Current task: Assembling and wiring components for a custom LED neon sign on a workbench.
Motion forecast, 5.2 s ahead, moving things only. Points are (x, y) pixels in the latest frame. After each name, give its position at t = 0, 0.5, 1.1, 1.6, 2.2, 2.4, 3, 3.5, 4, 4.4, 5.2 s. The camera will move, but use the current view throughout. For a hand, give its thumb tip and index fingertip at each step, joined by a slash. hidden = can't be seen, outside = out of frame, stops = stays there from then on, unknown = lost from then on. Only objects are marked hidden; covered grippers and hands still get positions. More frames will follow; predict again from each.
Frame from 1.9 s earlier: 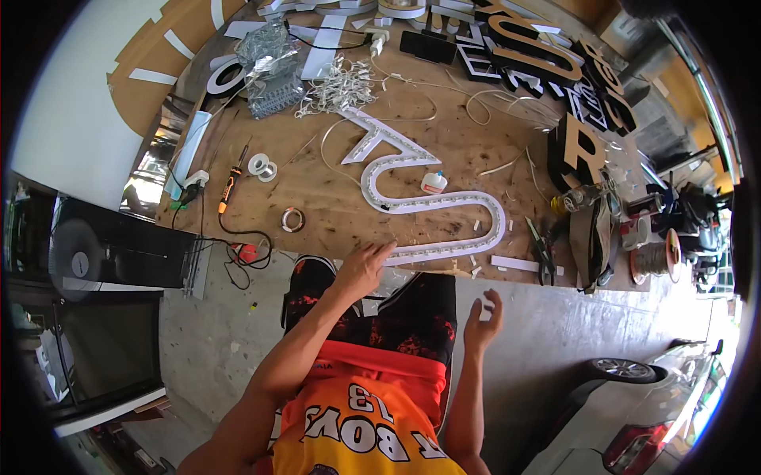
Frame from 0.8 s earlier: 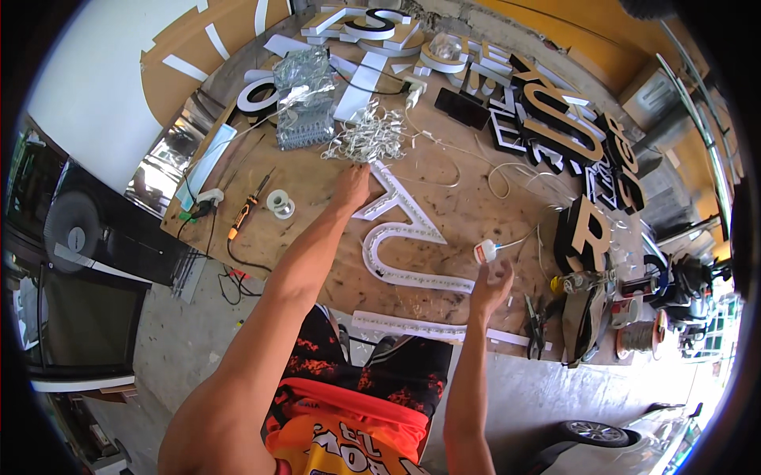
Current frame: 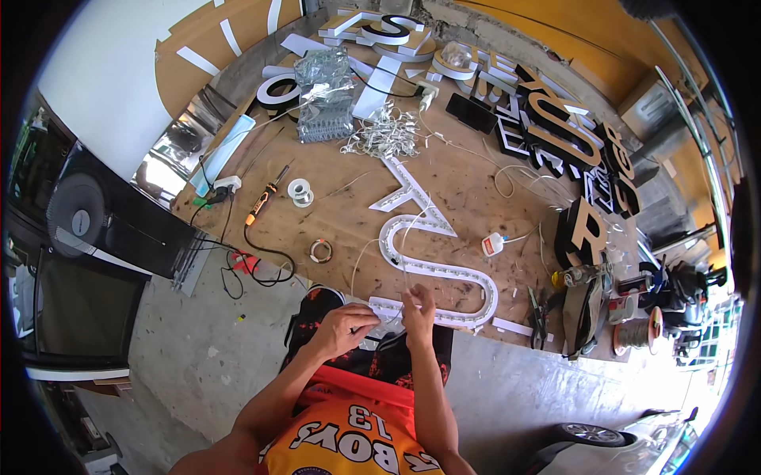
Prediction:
red and gray wire stripper pliers: (539, 322) (539, 322) (539, 322) (544, 314) (462, 334) (422, 326) (398, 329) (394, 332) (392, 326) (392, 327) (405, 331)
white sign lead wire: (354, 279) (340, 255) (351, 255) (344, 264) (325, 283) (324, 285) (316, 291) (316, 293) (319, 282) (322, 279) (320, 292)
left hand: (370, 328)/(378, 319) (407, 211)/(398, 207) (400, 267)/(405, 264) (402, 302)/(405, 303) (380, 267)/(384, 282) (375, 280)/(378, 292) (384, 302)/(384, 297) (382, 299)/(382, 292) (377, 292)/(376, 285) (378, 289)/(377, 281) (415, 337)/(380, 315)
right hand: (411, 286)/(413, 283) (393, 299)/(386, 301) (534, 327)/(545, 323) (533, 316)/(547, 313) (444, 350)/(445, 344) (400, 353)/(395, 341) (393, 364)/(390, 344) (392, 362)/(395, 348) (391, 358)/(388, 338) (391, 356)/(392, 336) (411, 363)/(410, 345)

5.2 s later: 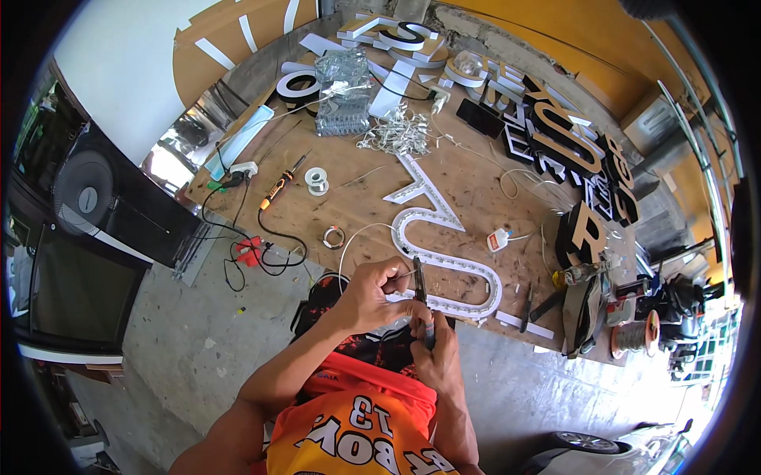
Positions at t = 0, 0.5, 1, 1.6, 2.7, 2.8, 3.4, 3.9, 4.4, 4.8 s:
red and gray wire stripper pliers: (422, 303) (459, 308) (426, 314) (425, 317) (434, 324) (433, 322) (432, 320) (524, 312) (447, 331) (443, 329)
white sign lead wire: (340, 266) (340, 263) (331, 256) (335, 253) (335, 256) (334, 259) (320, 286) (333, 281) (353, 266) (349, 268)
left hand: (430, 313)/(397, 291) (411, 278)/(395, 291) (412, 287)/(398, 302) (411, 290)/(399, 305) (438, 279)/(433, 280) (433, 258)/(432, 268) (437, 338)/(406, 314) (427, 311)/(415, 306) (443, 302)/(433, 308) (436, 301)/(427, 305)
right hand: (422, 343)/(422, 325) (438, 346)/(446, 336) (423, 357)/(416, 334) (425, 356)/(426, 344) (444, 348)/(442, 324) (442, 349)/(440, 326) (426, 359)/(426, 344) (507, 329)/(511, 322) (432, 370)/(435, 359) (430, 369)/(436, 360)

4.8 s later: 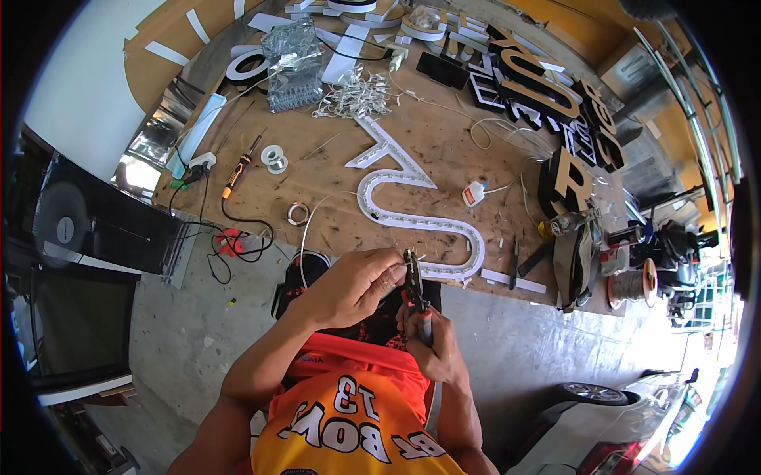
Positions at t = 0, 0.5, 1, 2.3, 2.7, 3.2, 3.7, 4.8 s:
red and gray wire stripper pliers: (417, 298) (418, 297) (416, 297) (535, 272) stops
white sign lead wire: (303, 246) (304, 246) (302, 246) (294, 258) (292, 262) (330, 263) (323, 293) (311, 256)
thin white power supply wire: hidden hidden hidden hidden hidden (256, 255) (283, 262) (255, 259)
left hand: (402, 269)/(395, 275) (401, 270)/(397, 271) (421, 312)/(385, 283) (375, 295)/(380, 293) (340, 288)/(345, 287) (334, 272)/(339, 278) (292, 269)/(289, 268) (318, 294)/(319, 284)
right hand: (411, 342)/(416, 333) (415, 338)/(413, 325) (412, 337)/(411, 325) (417, 423)/(392, 386) (405, 301)/(397, 271) (429, 297)/(426, 298) (415, 284)/(413, 280) (337, 282)/(337, 282)

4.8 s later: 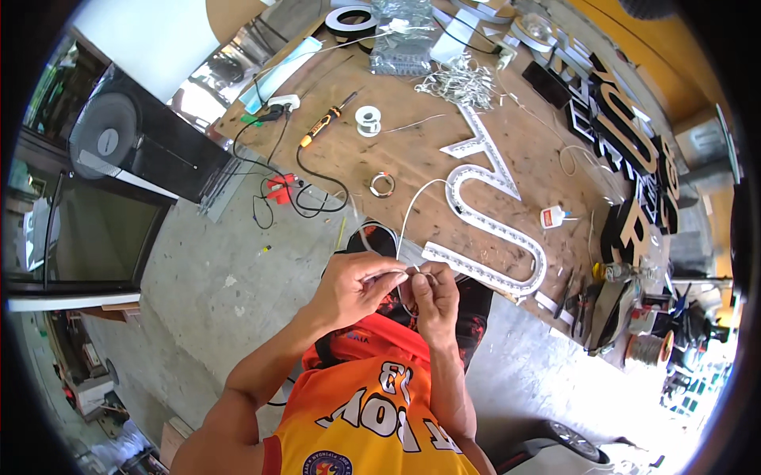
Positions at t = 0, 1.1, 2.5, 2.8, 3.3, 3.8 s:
white sign lead wire: (401, 237) (413, 206) (412, 212) (412, 210) stops
thin white power supply wire: (360, 232) (358, 212) stops
left hand: (401, 280)/(405, 270) (415, 258)/(420, 242) (414, 255)/(418, 241) (414, 239)/(416, 242) (409, 228)/(411, 235) (415, 236)/(411, 231)
right hand: (422, 272)/(421, 272) (423, 269)/(423, 269) (428, 268)/(428, 260) (416, 276)/(432, 259) (411, 269)/(421, 262) (435, 259)/(436, 253)

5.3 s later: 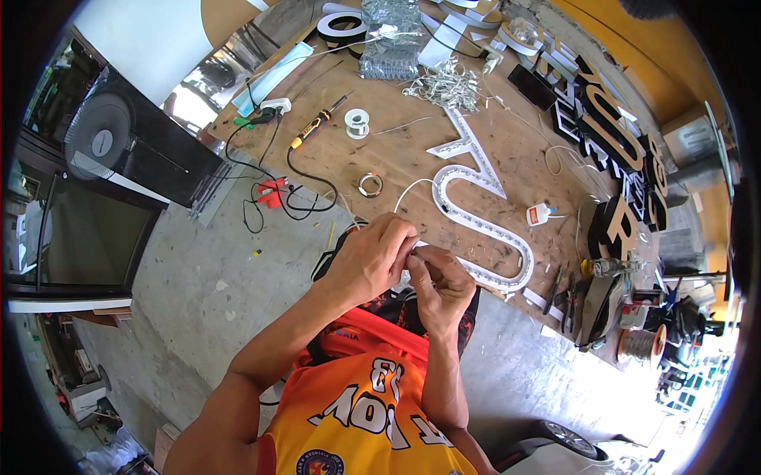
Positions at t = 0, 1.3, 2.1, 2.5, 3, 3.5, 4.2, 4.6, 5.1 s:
left hand: (405, 240)/(406, 233) (403, 236)/(390, 220) (406, 245)/(408, 234) (409, 244)/(414, 239) (406, 241)/(411, 243) (408, 236)/(420, 238) (385, 221)/(401, 223) (388, 225)/(401, 223) (396, 244)/(403, 247)
right hand: (416, 258)/(417, 250) (410, 261)/(411, 255) (434, 258)/(432, 252) (425, 261)/(421, 257) (420, 259)/(416, 249) (429, 261)/(431, 250) (413, 261)/(420, 241) (413, 257)/(414, 245) (417, 263)/(418, 260)

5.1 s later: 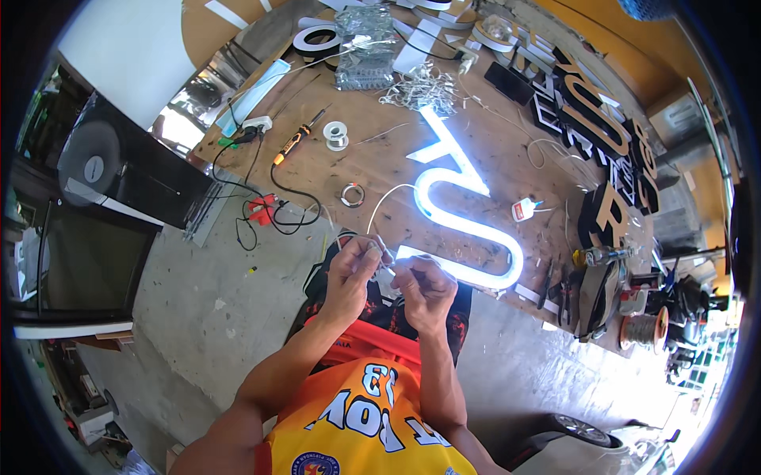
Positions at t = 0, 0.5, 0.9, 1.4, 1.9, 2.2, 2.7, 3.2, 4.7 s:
white curved LED letter sign: (448, 221) (448, 221) (448, 221) (448, 221) (448, 221) (448, 221) (448, 221) (448, 221) (428, 259)
white sign lead wire: (370, 222) (377, 225) (375, 227) (377, 227) (378, 221) (378, 225) (366, 244) (374, 262) hidden
thin white power supply wire: (332, 223) (341, 236) (341, 242) (343, 242) (347, 245) (344, 246) (333, 215) (326, 214) hidden
left hand: (376, 251)/(383, 253) (393, 282)/(393, 286) (412, 303)/(409, 304) (413, 301)/(410, 304) (408, 298)/(408, 299) (408, 296)/(409, 298) (355, 244)/(359, 237) (330, 254)/(328, 236) (469, 286)/(463, 273)
right hand: (398, 268)/(399, 265) (413, 289)/(411, 289) (427, 305)/(424, 306) (428, 305)/(424, 306) (422, 304)/(420, 304) (427, 301)/(424, 299) (454, 304)/(445, 301) (489, 327)/(477, 327) (473, 326)/(468, 334)

